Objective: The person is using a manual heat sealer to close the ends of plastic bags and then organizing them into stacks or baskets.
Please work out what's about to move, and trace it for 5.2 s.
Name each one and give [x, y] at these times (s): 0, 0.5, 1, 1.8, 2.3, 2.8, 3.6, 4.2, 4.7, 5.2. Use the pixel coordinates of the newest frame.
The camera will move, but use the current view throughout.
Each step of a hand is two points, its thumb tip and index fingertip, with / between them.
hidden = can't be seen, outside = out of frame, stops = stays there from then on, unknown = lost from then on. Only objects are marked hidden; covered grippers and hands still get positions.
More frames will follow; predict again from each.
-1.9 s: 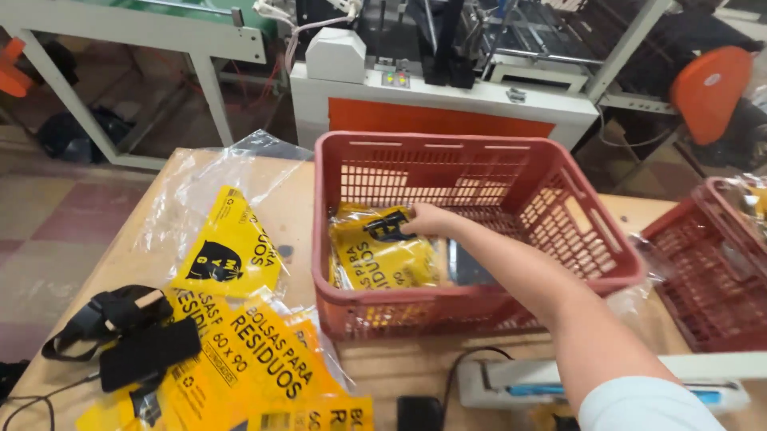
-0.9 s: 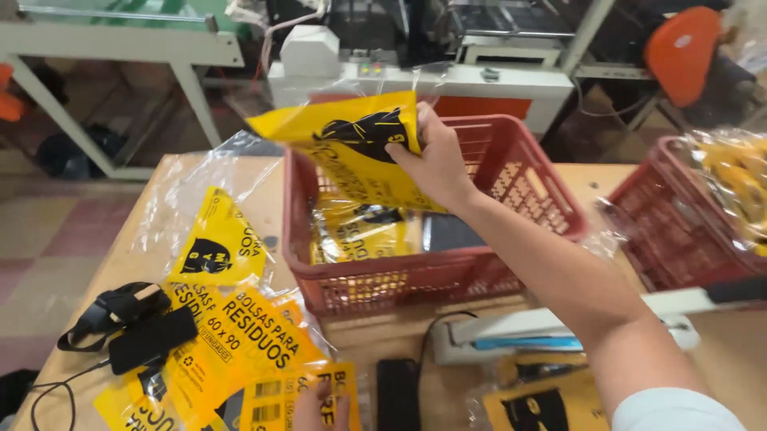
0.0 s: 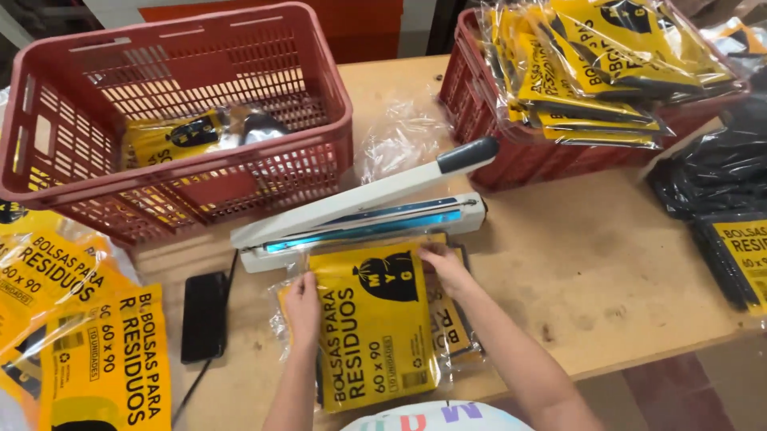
yellow 60x90 garbage bag pack: [374, 323] [376, 304] [373, 303] [373, 300] [374, 298] [373, 294] [388, 315] [412, 300] [602, 38] [571, 61]
white heat sealer with black-handled lever: [366, 195] [366, 195] [362, 208] [362, 217] [363, 214] [362, 204] [362, 197] stops
left hand: [314, 277]/[321, 278] [306, 255]/[310, 259] [302, 256]/[305, 261] [338, 296]/[335, 305] [343, 295]/[331, 295] [342, 291]/[336, 292] [334, 285]/[334, 296] [317, 266]/[319, 268] [305, 302]/[306, 301] [218, 343]/[215, 341]
right hand: [412, 252]/[416, 247] [414, 227]/[423, 227] [353, 190]/[382, 197] [358, 199]/[389, 209] [356, 199]/[389, 210] [365, 182]/[375, 188] [438, 306]/[430, 288] [483, 287]/[478, 287] [648, 38]/[665, 7] [484, 21]/[480, 14]

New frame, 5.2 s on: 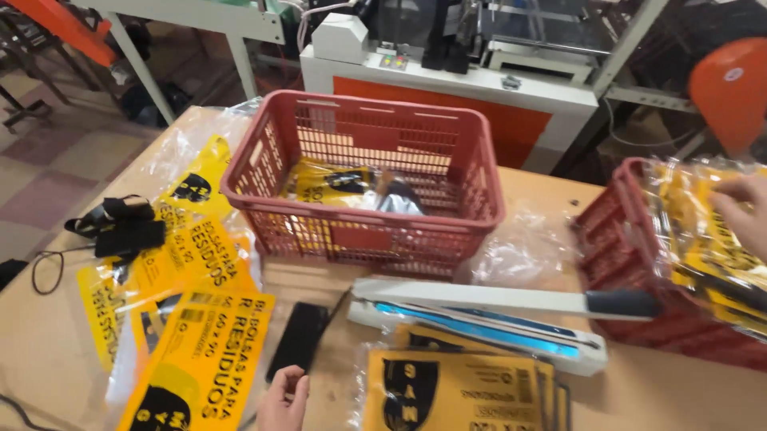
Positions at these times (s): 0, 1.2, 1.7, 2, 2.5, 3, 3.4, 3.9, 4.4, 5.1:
yellow 60x90 garbage bag pack: [330, 186] [352, 227] [337, 216] [322, 183] [271, 151] outside outside outside [465, 423] [460, 410]
yellow 60x90 garbage bag pack: hidden [316, 232] [293, 226] [266, 218] [126, 177] outside outside outside outside outside
white heat sealer with black-handled lever: [503, 298] [503, 298] [503, 298] [503, 298] [503, 298] [503, 298] [503, 298] [503, 298] [503, 298] [493, 313]
right hand: [680, 187]/[676, 180] [361, 186]/[379, 188] [337, 175]/[345, 170] [321, 149]/[329, 142] [317, 49]/[318, 52] [489, 386]/[492, 391] [506, 385]/[507, 372] [552, 417]/[553, 407] [537, 359]/[547, 358] [480, 291]/[501, 307]

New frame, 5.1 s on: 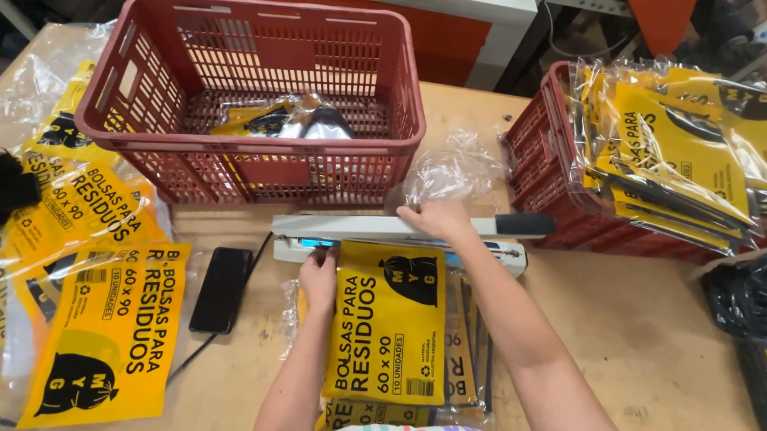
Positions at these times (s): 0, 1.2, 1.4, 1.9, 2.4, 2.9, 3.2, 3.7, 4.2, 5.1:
yellow 60x90 garbage bag pack: [386, 321] [375, 282] [376, 282] [385, 313] [394, 330] [401, 344] [403, 340] [387, 326] stops
white heat sealer with black-handled lever: [410, 227] [372, 216] [374, 215] [405, 224] [418, 219] [418, 219] [418, 219] [414, 219] [402, 232] [401, 235]
left hand: [340, 249]/[340, 254] [356, 275]/[348, 290] [359, 274]/[347, 290] [357, 285]/[347, 284] [360, 309]/[354, 311] [367, 318]/[360, 319] [356, 273]/[359, 275] [337, 256]/[340, 255] [334, 252]/[334, 255] [353, 284]/[340, 303]
right hand: [393, 206]/[420, 222] [402, 209]/[417, 206] [402, 208]/[418, 204] [414, 208]/[420, 213] [414, 246]/[412, 227] [422, 270]/[449, 281] [405, 257]/[429, 261] [411, 196]/[434, 200] [406, 220]/[425, 229] [409, 222]/[430, 235]

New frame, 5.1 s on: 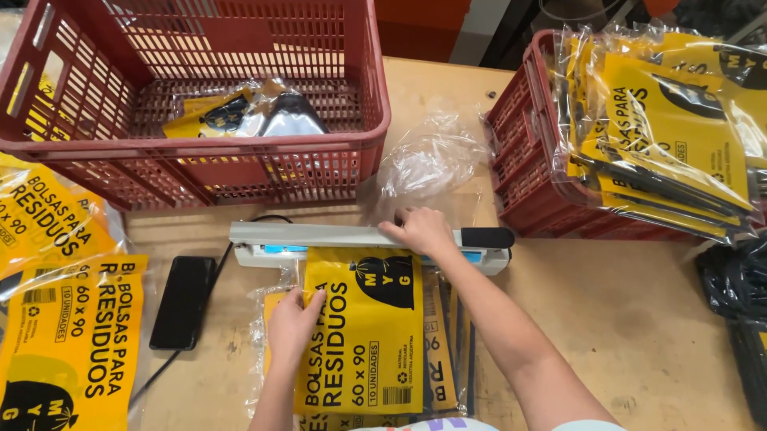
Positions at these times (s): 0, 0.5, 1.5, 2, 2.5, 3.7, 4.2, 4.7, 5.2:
yellow 60x90 garbage bag pack: [363, 329] [363, 327] [363, 331] [361, 356] [684, 154] [665, 187] stops
yellow 60x90 garbage bag pack: [354, 421] [354, 421] [354, 421] [353, 395] [352, 368] [367, 330] [364, 328] [367, 321] [371, 323]
left hand: [323, 292]/[309, 314] [331, 295]/[319, 304] [329, 332]/[325, 321] [324, 313]/[329, 316] [293, 312]/[292, 305] [301, 267]/[304, 269] [300, 265]/[303, 267] [333, 305]/[317, 308] [338, 305]/[319, 316]
right hand: [379, 221]/[404, 233] [379, 218]/[405, 230] [431, 300]/[437, 278] [416, 371]/[415, 345] outside [423, 250]/[430, 256] [376, 219]/[402, 232] [377, 220]/[407, 235] [380, 219]/[411, 237]

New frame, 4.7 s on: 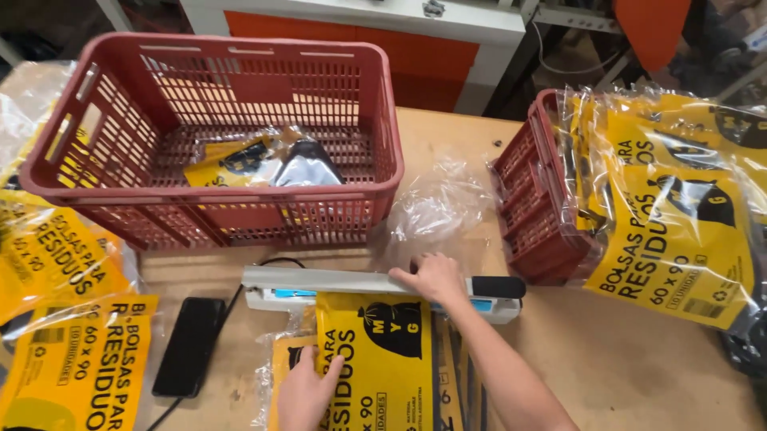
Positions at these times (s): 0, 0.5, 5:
right hand: [387, 267]/[417, 283] [391, 267]/[421, 285] [308, 210]/[321, 188]

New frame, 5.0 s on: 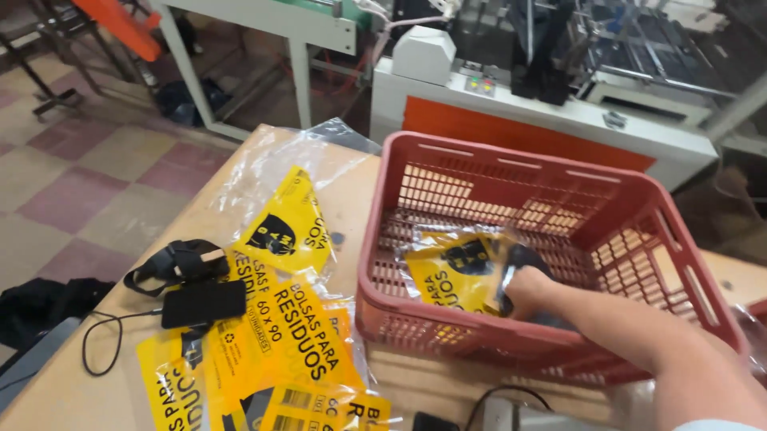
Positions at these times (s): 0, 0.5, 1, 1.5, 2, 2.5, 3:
yellow garbage bag pack with black back: [527, 275] [538, 274] [671, 179] outside outside outside outside
right hand: [507, 322]/[519, 299] [533, 267]/[538, 263] [711, 159]/[730, 153] outside outside outside outside

